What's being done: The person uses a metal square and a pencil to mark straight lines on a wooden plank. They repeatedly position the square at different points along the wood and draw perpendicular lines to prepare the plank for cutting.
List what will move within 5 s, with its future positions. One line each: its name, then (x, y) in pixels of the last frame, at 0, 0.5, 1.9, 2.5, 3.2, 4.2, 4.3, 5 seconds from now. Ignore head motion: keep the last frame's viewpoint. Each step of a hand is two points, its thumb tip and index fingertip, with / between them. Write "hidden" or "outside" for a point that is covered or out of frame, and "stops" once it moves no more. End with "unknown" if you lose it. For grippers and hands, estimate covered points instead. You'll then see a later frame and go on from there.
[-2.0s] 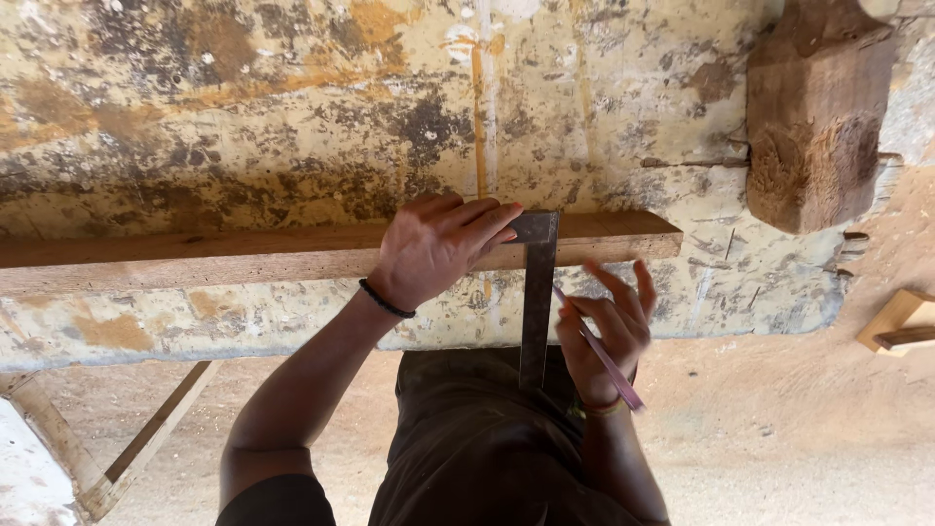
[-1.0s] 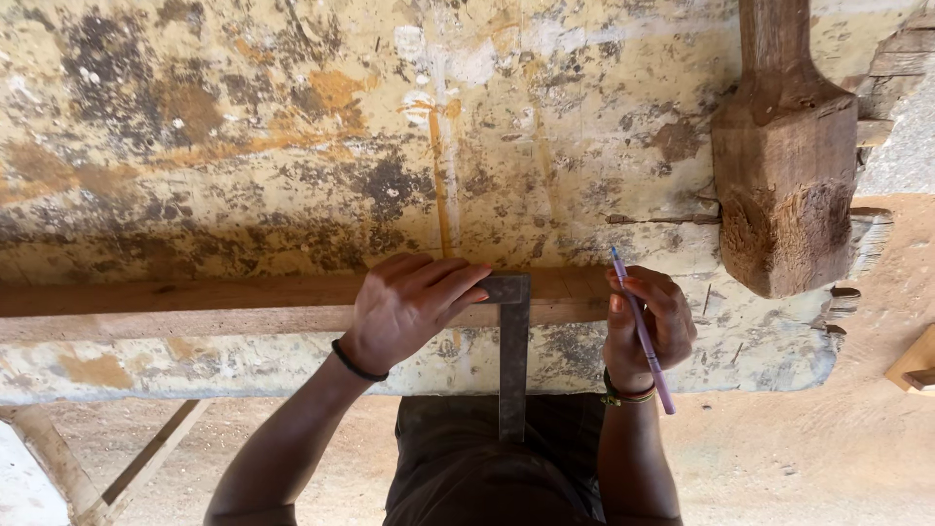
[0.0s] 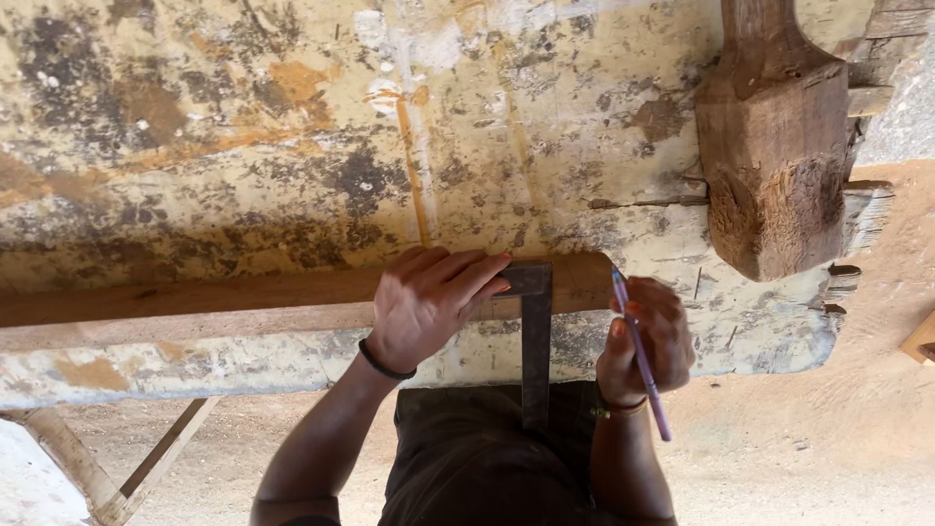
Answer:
purple pencil: (640, 352) (615, 370) (605, 364) (598, 365) (575, 382) (578, 368) (581, 373) (662, 451)
left hand: (503, 287)/(499, 261) (503, 287)/(497, 262) (507, 279)/(497, 257) (507, 281)/(499, 257) (501, 280)/(496, 256) (500, 278)/(496, 254) (500, 280)/(496, 256) (508, 258)/(489, 243)
right hand: (625, 320)/(630, 299) (589, 330)/(589, 321) (583, 317)/(580, 313) (572, 314)/(574, 312) (552, 329)/(558, 330) (555, 314)/(560, 310) (556, 323)/(561, 321) (661, 417)/(672, 379)

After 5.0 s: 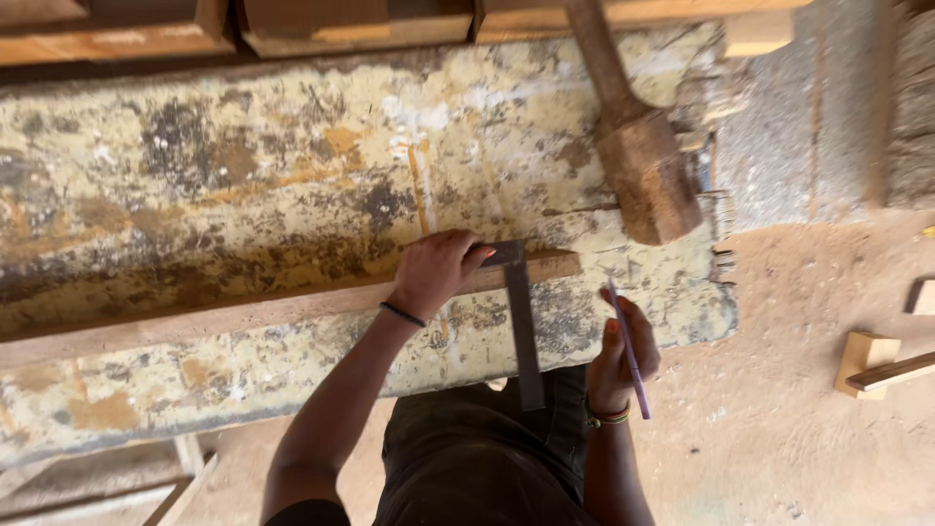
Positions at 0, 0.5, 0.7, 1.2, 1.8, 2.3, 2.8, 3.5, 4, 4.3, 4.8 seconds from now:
metal try square: (520, 304) (463, 281) (459, 282) (458, 286) (463, 323) (456, 333) (452, 312) (446, 292) (438, 309) (441, 305) (448, 316)
purple pencil: (630, 349) (649, 303) (626, 277) (583, 269) (578, 301) (578, 306) (584, 279) (582, 260) (580, 257) (582, 260) (581, 280)
long wooden plank: (248, 311) (248, 311) (248, 311) (244, 300) (245, 320) (211, 330) (208, 324) (196, 308) (190, 312) (202, 305) (210, 319)
left hand: (488, 252)/(472, 247) (423, 236)/(401, 233) (424, 241)/(395, 239) (423, 246)/(392, 251) (441, 295)/(410, 295) (438, 290)/(406, 300) (430, 257)/(395, 271) (430, 237)/(389, 251) (430, 250)/(392, 260) (433, 252)/(393, 266) (432, 272)/(400, 282)
right hand: (620, 318)/(622, 297) (655, 294)/(645, 254) (599, 249)/(619, 228) (541, 274)/(564, 239) (547, 287)/(566, 277) (548, 292)/(566, 277) (550, 277)/(566, 248) (539, 264)/(562, 230) (547, 251)/(563, 228) (546, 263)/(566, 236) (534, 282)/(558, 253)

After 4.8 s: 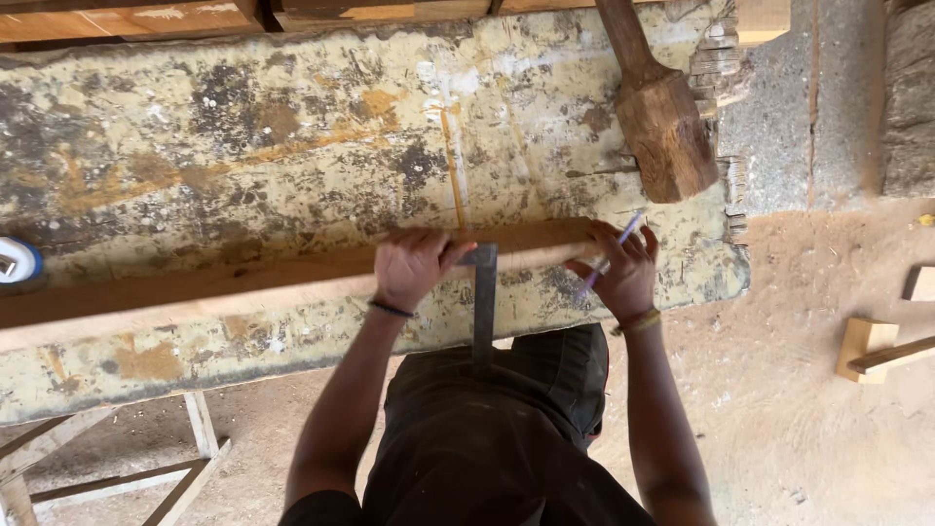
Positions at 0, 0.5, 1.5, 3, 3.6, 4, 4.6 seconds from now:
metal try square: (485, 289) (523, 292) (698, 320) (546, 287) (521, 247) (550, 259) (546, 258)
purple pencil: (611, 254) (579, 327) (684, 370) (577, 329) (704, 236) (598, 214) (597, 214)
long wooden plank: (263, 285) (255, 304) (246, 323) (207, 350) (287, 297) (309, 312) (310, 299)
left hand: (471, 246)/(438, 258) (497, 250)/(480, 254) (454, 299)/(437, 251) (509, 276)/(496, 230) (481, 191)/(470, 191) (517, 220)/(514, 193) (507, 220)/(509, 203)
right hand: (565, 258)/(588, 230) (556, 295)/(548, 278) (689, 331)/(665, 330) (561, 291)/(548, 306) (691, 197)/(678, 192) (580, 191)/(585, 192) (578, 194)/(582, 197)

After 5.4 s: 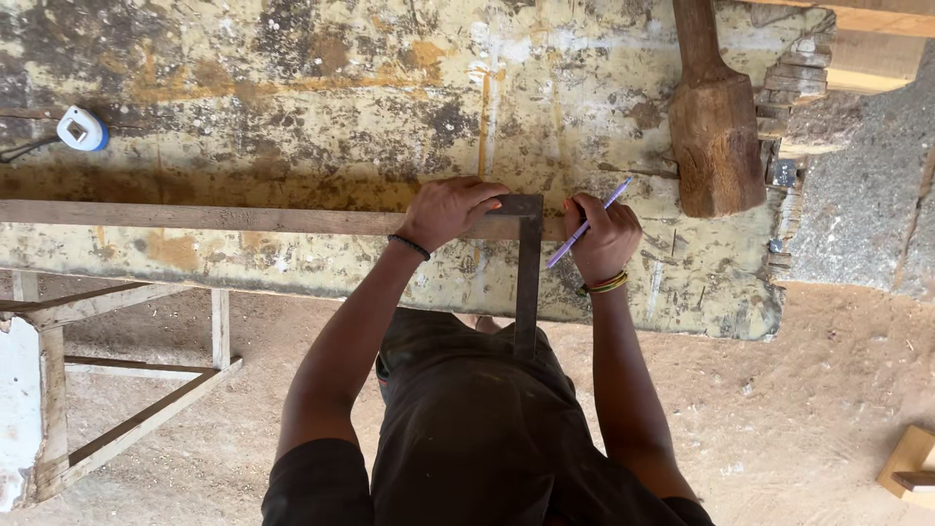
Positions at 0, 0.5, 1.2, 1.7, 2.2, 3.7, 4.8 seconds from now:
metal try square: (529, 259) (523, 257) (522, 260) (519, 257) (518, 258) (521, 254) (550, 256)
purple pencil: (587, 225) (586, 226) (627, 269) (574, 264) (567, 264) (603, 303) (639, 271)
left hand: (496, 205)/(501, 189) (492, 204)/(497, 191) (494, 208)/(499, 191) (491, 207)/(494, 193) (491, 208)/(494, 194) (491, 201)/(492, 190) (522, 203)/(520, 193)
right hand: (571, 195)/(576, 200) (569, 200)/(574, 206) (627, 246)/(602, 218) (556, 236)/(560, 229) (545, 239)/(549, 231) (577, 255)/(577, 256) (619, 240)/(628, 234)

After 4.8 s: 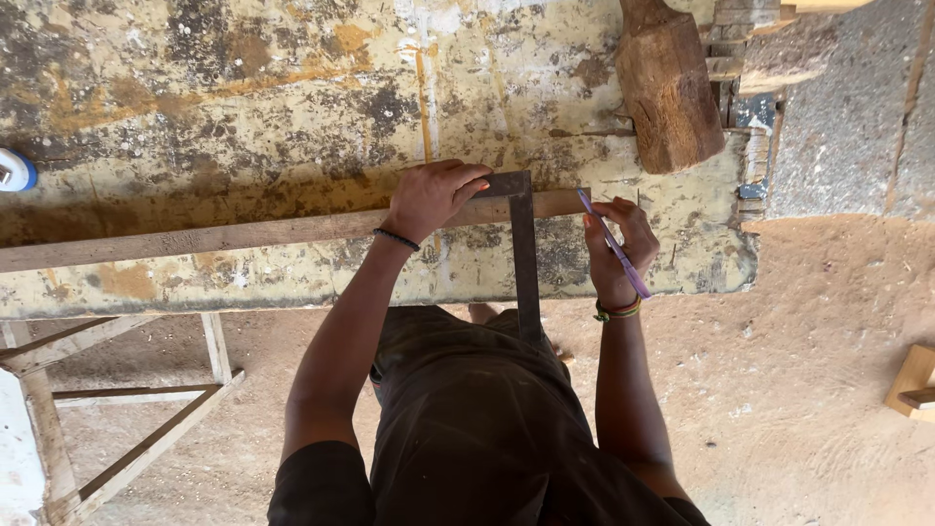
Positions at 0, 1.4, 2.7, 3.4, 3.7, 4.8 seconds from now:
purple pencil: (614, 243) (585, 240) (579, 238) (577, 242) (584, 271) (581, 232)
right hand: (589, 213)/(598, 205) (557, 210)/(563, 208) (553, 209)/(560, 208) (550, 211)/(556, 208) (553, 234)/(555, 240) (557, 201)/(558, 198)

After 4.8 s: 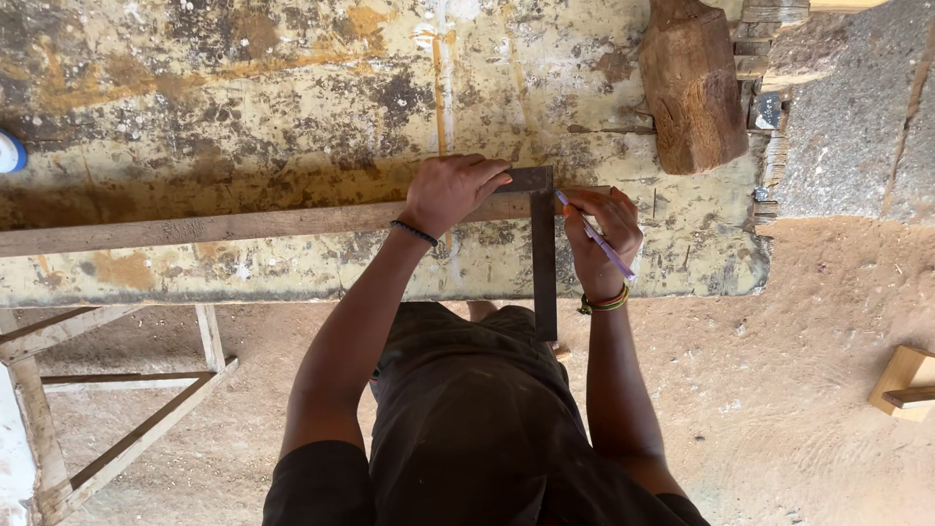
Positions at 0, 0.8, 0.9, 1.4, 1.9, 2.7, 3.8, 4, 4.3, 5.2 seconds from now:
metal try square: (542, 234) (534, 225) (527, 222) (529, 290) (571, 337) (645, 355) (653, 333) (613, 352) (524, 360) (282, 328)
purple pencil: (595, 235) (638, 278) (613, 287) (547, 360) (531, 409) (593, 396) (607, 396) (563, 413) (468, 423) (332, 371)
long wooden plank: (248, 225) (248, 225) (248, 225) (248, 225) (153, 208) (282, 213) (298, 194) (300, 200) (356, 196) (315, 209)
left hand: (508, 181)/(501, 168) (501, 178)/(489, 167) (492, 180)/(474, 173) (490, 267)/(466, 254) (224, 233)/(191, 169) (392, 217)/(363, 176) (285, 233)/(241, 161) (310, 234)/(270, 170) (381, 231)/(351, 166) (266, 331)/(242, 280)
right hand: (570, 202)/(572, 199) (627, 241)/(621, 224) (608, 254)/(594, 243) (511, 317)/(505, 327) (540, 352)/(527, 361) (614, 356)/(594, 356) (616, 342)/(602, 343) (574, 357)/(558, 358) (483, 368)/(474, 366) (297, 347)/(317, 350)

